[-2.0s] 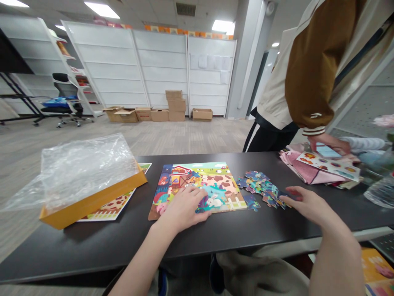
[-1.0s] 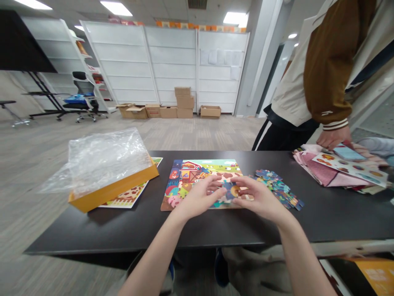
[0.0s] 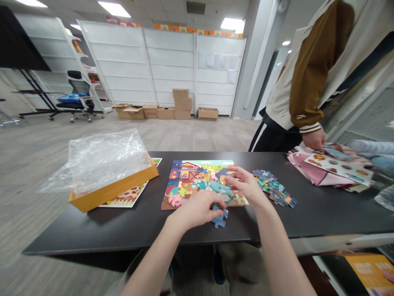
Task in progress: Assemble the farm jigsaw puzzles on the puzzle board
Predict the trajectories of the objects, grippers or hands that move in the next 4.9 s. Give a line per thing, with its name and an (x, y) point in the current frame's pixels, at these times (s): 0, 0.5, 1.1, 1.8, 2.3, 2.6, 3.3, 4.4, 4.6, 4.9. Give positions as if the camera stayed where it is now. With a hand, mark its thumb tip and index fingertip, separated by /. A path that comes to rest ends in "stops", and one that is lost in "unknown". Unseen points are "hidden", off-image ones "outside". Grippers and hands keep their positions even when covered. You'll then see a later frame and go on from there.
jigsaw piece with orange lion: (223, 176) (215, 181) (213, 184) (211, 184) (188, 171) (189, 174) (187, 179) (190, 178) (192, 175) (194, 175)
dark purple and brown jigsaw piece: (203, 173) (203, 173) (203, 173) (203, 173) (203, 173) (203, 173) (203, 173) (210, 168) (213, 162) (216, 161)
left hand: (221, 212)/(226, 211) (208, 194)/(210, 187) (210, 190)/(211, 176) (207, 188)/(211, 174) (185, 175)/(188, 163) (188, 178)/(191, 168) (184, 178)/(187, 170) (185, 180)/(195, 170) (188, 178)/(194, 167) (194, 173)/(195, 168)
right hand: (225, 177)/(226, 171) (219, 178)/(221, 180) (216, 181)/(222, 183) (215, 183)/(216, 178) (221, 181)/(220, 179) (220, 185)/(219, 184) (214, 176)/(212, 177) (209, 174)/(208, 168) (210, 167)/(210, 166) (212, 166)/(215, 164)

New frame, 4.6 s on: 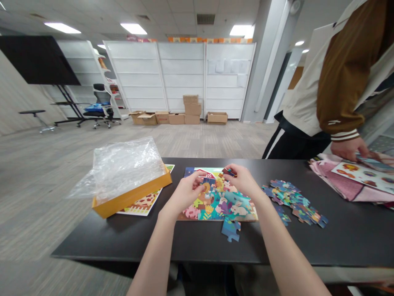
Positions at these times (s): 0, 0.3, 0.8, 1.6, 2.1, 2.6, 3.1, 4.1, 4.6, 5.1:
jigsaw piece with orange lion: (206, 185) (209, 185) (213, 185) (199, 181) (204, 185) (205, 192) (205, 195) (218, 194) (217, 190) (209, 179)
dark purple and brown jigsaw piece: (228, 172) (234, 172) (234, 174) (238, 180) (237, 192) (236, 196) (236, 197) (236, 182) (232, 183) (238, 182)
left hand: (203, 187)/(208, 176) (209, 184)/(210, 178) (221, 188)/(215, 179) (197, 180)/(198, 174) (199, 183)/(202, 175) (200, 189)/(204, 182) (199, 193)/(206, 188) (220, 192)/(217, 186) (223, 192)/(223, 183) (211, 178)/(205, 173)
right hand: (225, 176)/(224, 175) (228, 176)/(231, 174) (231, 178)/(231, 170) (237, 182)/(233, 176) (236, 190)/(229, 189) (236, 193)/(230, 192) (235, 194)/(230, 194) (235, 189)/(236, 178) (230, 189)/(230, 181) (237, 187)/(235, 179)

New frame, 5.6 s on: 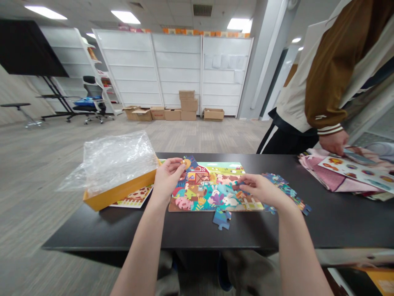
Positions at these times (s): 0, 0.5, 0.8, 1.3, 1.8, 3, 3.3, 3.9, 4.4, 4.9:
jigsaw piece with orange lion: (188, 164) (213, 184) (219, 185) (222, 188) stops
dark purple and brown jigsaw piece: (243, 187) (276, 191) (282, 206) (284, 208) stops
teal multicolored jigsaw piece: hidden hidden hidden hidden hidden (276, 191) (276, 190) (286, 189) (285, 186) (271, 180)
left hand: (190, 165)/(183, 162) (211, 183)/(209, 180) (217, 185)/(217, 181) (221, 192)/(219, 185) stops
right hand: (239, 187)/(237, 186) (279, 184)/(276, 183) (284, 202)/(285, 203) (284, 194)/(286, 198) (272, 189)/(279, 196) (277, 189)/(278, 193) (278, 189)/(278, 192) (285, 186)/(286, 191) (289, 183)/(289, 188) (276, 179)/(273, 185)

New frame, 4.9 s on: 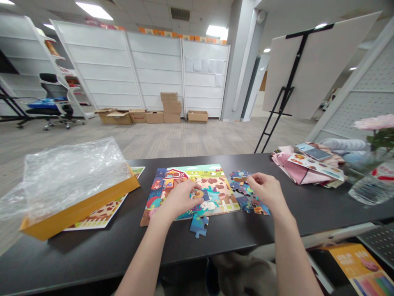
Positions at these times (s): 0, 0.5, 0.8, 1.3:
teal multicolored jigsaw piece: (246, 180) (222, 180) (211, 183) (201, 183)
left hand: (200, 198)/(200, 191) (208, 185)/(209, 182) (207, 188)/(203, 176) (196, 189)/(194, 176)
right hand: (249, 178)/(248, 184) (225, 179)/(224, 185) (214, 180)/(214, 185) (202, 184)/(202, 185)

